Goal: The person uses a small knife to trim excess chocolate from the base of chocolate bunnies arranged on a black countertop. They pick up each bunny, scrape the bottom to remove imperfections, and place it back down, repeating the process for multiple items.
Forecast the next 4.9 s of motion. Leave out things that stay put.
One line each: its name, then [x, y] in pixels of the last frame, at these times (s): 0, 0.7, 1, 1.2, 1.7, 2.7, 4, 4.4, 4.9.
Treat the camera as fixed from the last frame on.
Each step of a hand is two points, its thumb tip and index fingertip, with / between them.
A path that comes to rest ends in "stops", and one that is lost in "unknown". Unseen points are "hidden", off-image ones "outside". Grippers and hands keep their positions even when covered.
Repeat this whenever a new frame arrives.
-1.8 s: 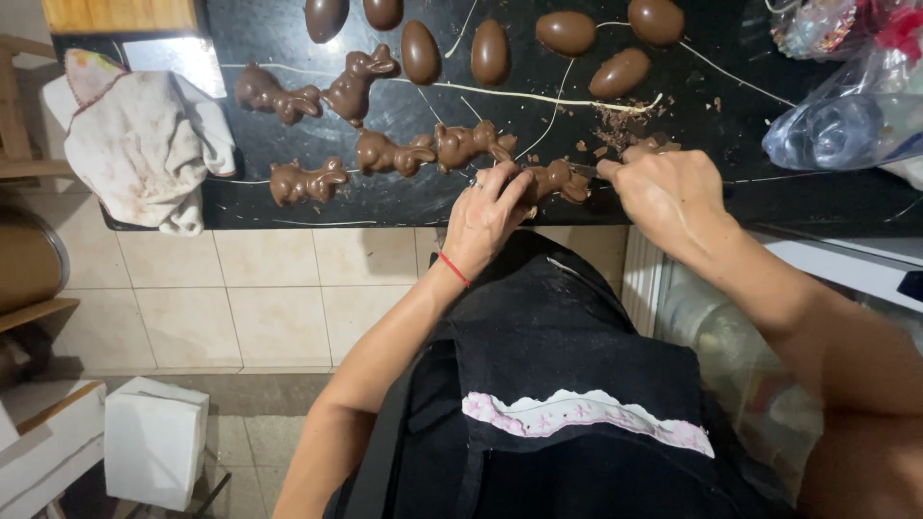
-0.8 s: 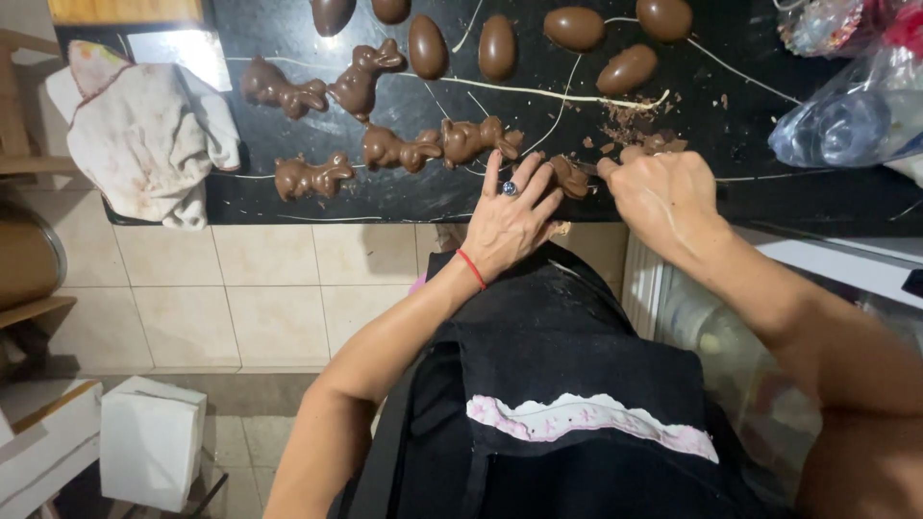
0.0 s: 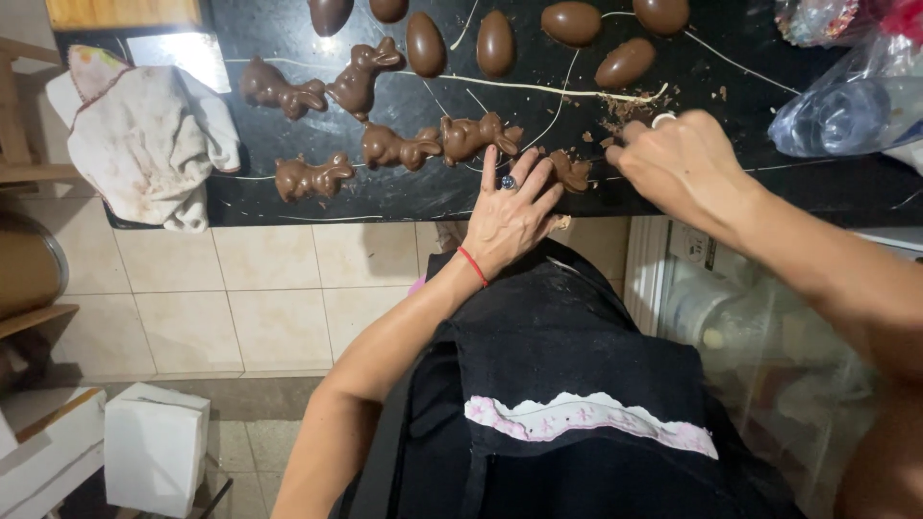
small knife: [593, 165] [596, 167] [600, 176] [598, 183] [599, 183] [608, 186] [593, 183] [609, 182] [583, 176]
chocolate bunny: [564, 172] [565, 171] [566, 168] [565, 169] [565, 168] [562, 162] [560, 156] [551, 157] [547, 157]
left hand: [560, 216]/[562, 185] [560, 217]/[562, 185] [559, 216]/[560, 185] [559, 217]/[561, 184] [558, 217]/[561, 184] [556, 215]/[562, 178] [557, 210]/[562, 173] [536, 219]/[540, 191] [530, 219]/[535, 189]
right hand: [625, 151]/[637, 157] [633, 204]/[616, 180] [617, 215]/[607, 189] [603, 218]/[596, 193] [612, 214]/[601, 190] [632, 207]/[613, 189] [604, 220]/[593, 196] [636, 225]/[622, 200] [618, 210]/[598, 184]

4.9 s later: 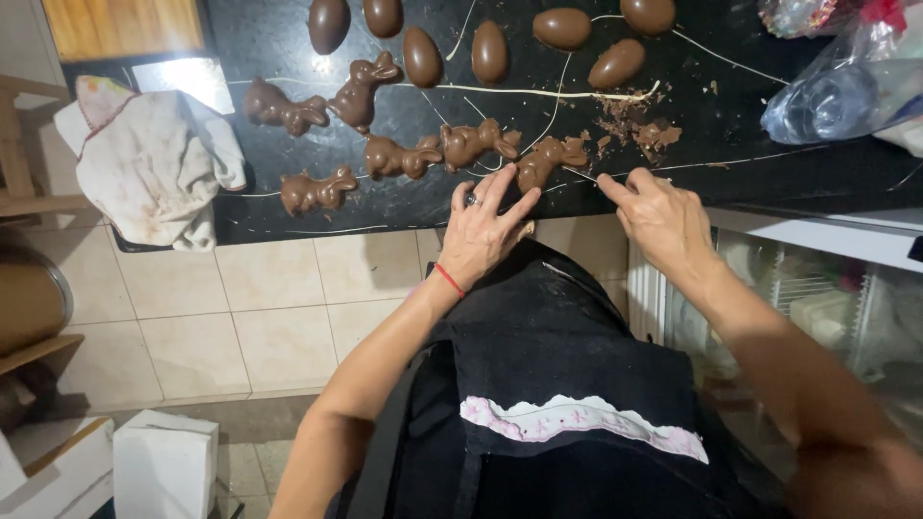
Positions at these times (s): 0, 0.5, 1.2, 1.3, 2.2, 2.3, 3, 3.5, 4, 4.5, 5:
small knife: [584, 176] [597, 175] [605, 165] [607, 165] [560, 133] [561, 131] [561, 134] [550, 159] [538, 185] [522, 185] [568, 214]
left hand: [535, 221]/[538, 191] [532, 226]/[537, 193] [527, 227]/[537, 195] [527, 228]/[537, 196] [534, 234]/[535, 186] [532, 234]/[534, 188] [541, 213]/[508, 182] [536, 236]/[534, 206] [524, 241]/[519, 220] [510, 244]/[504, 231] [508, 232]/[516, 213]
right hand: [620, 207]/[600, 183] [634, 203]/[614, 179] [643, 190]/[628, 170] [646, 189]/[632, 167] [597, 109]/[588, 121] [596, 108]/[591, 118] [591, 114]/[587, 123] [590, 122]/[588, 129] [586, 214]/[568, 200] [542, 235]/[529, 199] [567, 248]/[572, 209]

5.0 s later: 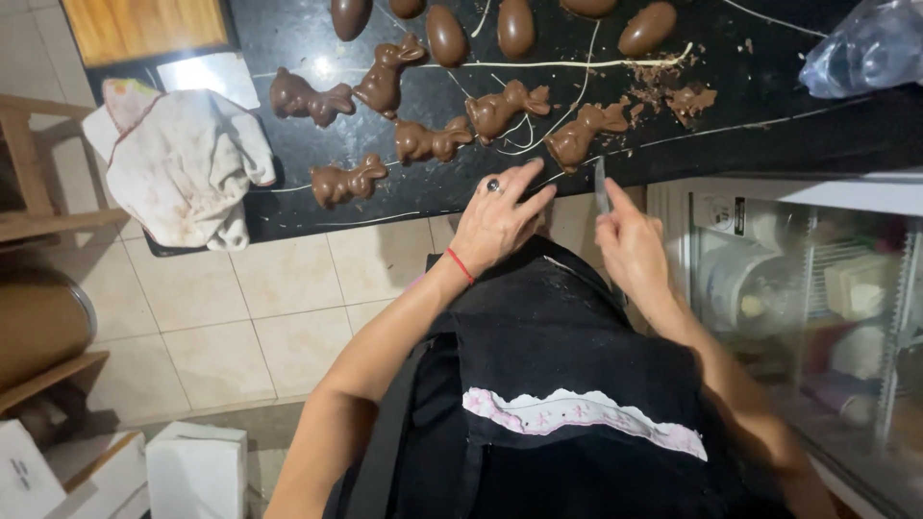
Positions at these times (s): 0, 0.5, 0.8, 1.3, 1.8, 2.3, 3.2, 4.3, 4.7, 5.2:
small knife: [601, 187] [595, 183] [595, 179] [593, 180] [589, 186] [586, 188] [596, 168] [604, 155] [610, 157] [603, 148]
chocolate bunny: [583, 134] [585, 129] [585, 127] [586, 125] [585, 123] [583, 122] [585, 116] [586, 114] [582, 117] [570, 127]
left hand: [541, 210]/[550, 189] [544, 208]/[568, 175] [541, 208]/[567, 172] [539, 198]/[569, 170] [540, 198]/[569, 169] [540, 196]/[569, 168] [557, 198]/[580, 161] [568, 198]/[584, 159] [558, 198]/[581, 160] [547, 204]/[562, 170]
right hand: [602, 223]/[605, 182] [596, 196]/[594, 163] [597, 194]/[595, 163] [597, 196]/[591, 167] [591, 204]/[586, 173] [590, 213]/[584, 181] [608, 209]/[602, 172] [607, 183]/[598, 148] [617, 184]/[607, 149] [643, 177]/[614, 159]

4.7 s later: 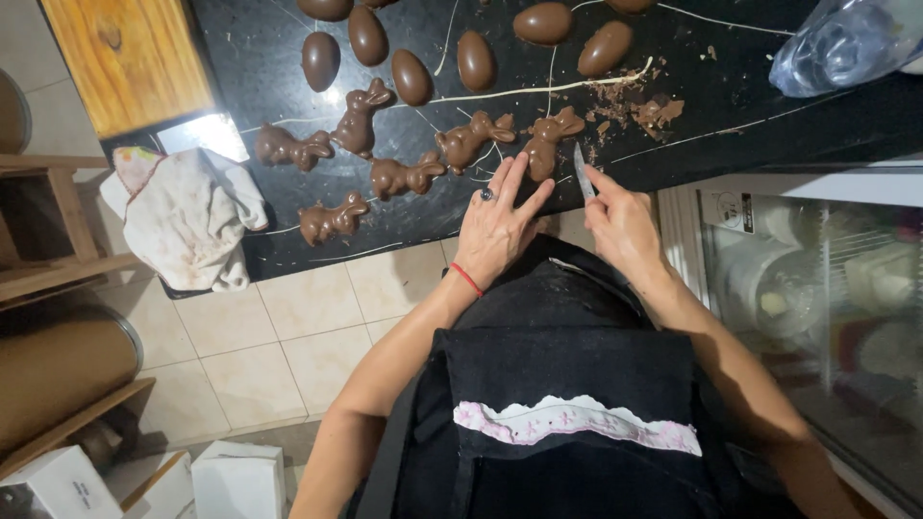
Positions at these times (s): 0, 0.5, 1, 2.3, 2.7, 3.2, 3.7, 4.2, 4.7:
small knife: [583, 176] [570, 170] [571, 157] [579, 169] [595, 152] [580, 126] [547, 128] stops
chocolate bunny: [548, 141] [535, 153] [536, 154] [535, 152] [534, 153] [518, 163] [517, 167] [524, 162] [521, 170]
left hand: [537, 219]/[552, 182] [525, 226]/[533, 194] [524, 228]/[533, 193] [524, 226]/[532, 192] [523, 225]/[530, 193] [502, 221]/[504, 198] [504, 218]/[501, 198] [511, 195]/[500, 170] [505, 204]/[495, 165]
right hand: [592, 202]/[580, 168] [612, 195]/[583, 179] [621, 184]/[584, 165] [582, 196]/[581, 158] [604, 184]/[595, 146] [580, 156]/[581, 143] [567, 149]/[568, 149] [567, 154]/[566, 151] [548, 160]/[557, 152]

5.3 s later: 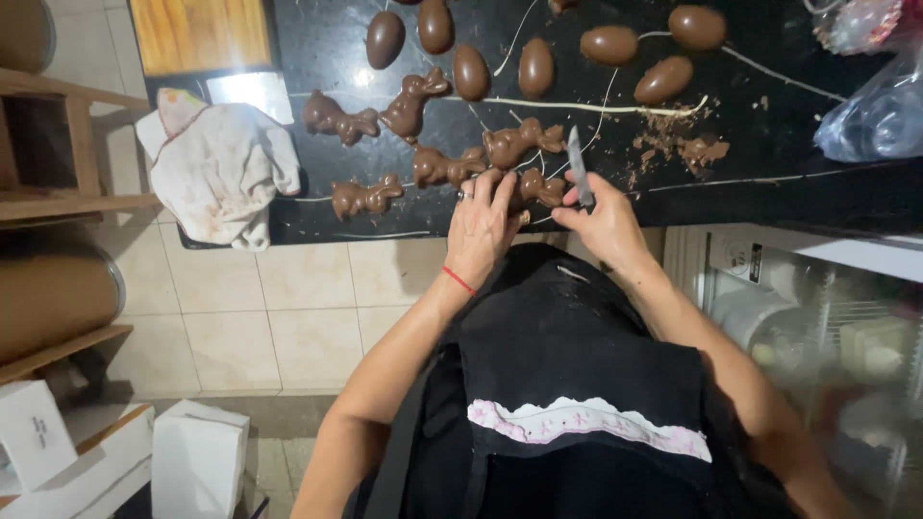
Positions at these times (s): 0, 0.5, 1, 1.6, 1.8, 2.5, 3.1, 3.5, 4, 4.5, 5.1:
small knife: [578, 166] [552, 177] [569, 173] [556, 190] [566, 195] [650, 158] [648, 170] hidden hidden hidden hidden
chocolate bunny: [537, 189] [530, 197] [537, 205] [547, 231] [555, 237] [644, 197] [645, 199] [637, 200] [636, 198] [635, 194] [627, 187]
left hand: [521, 217]/[513, 175] [522, 223]/[513, 184] [529, 222]/[517, 184] [543, 250]/[542, 204] [541, 254]/[548, 208] [631, 219]/[636, 165] [632, 217]/[638, 164] [622, 219]/[632, 165] [618, 216]/[633, 161] [617, 210]/[629, 157] [616, 207]/[621, 156]
right hand: [556, 214]/[565, 189] [537, 211]/[538, 177] [574, 189]/[556, 183] [553, 211]/[553, 228] [567, 219]/[562, 232] [672, 225]/[635, 195] [664, 216]/[645, 215] [651, 224]/[657, 225] [653, 222]/[665, 226] [649, 213]/[665, 217] [641, 205]/[658, 212]

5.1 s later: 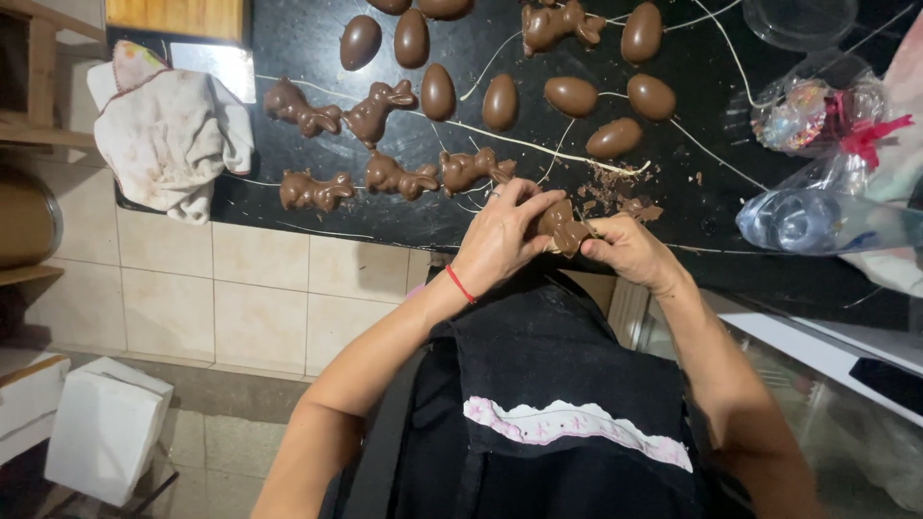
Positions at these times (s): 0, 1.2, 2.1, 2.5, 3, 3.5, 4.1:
chocolate bunny: [562, 228] [553, 224] [552, 218] [552, 220] [553, 215] [555, 210] [563, 203]
left hand: [550, 245]/[561, 198] [544, 264]/[545, 203] [548, 263]/[543, 207] [555, 268]/[548, 219] [557, 261]/[554, 226] [566, 256]/[558, 216] [573, 247]/[569, 215]
right hand: [569, 248]/[586, 257] [554, 244]/[560, 232] [562, 231]/[568, 223] [567, 220]/[589, 221] [565, 217]/[585, 211] [569, 213]/[593, 209] [572, 213]/[597, 202]

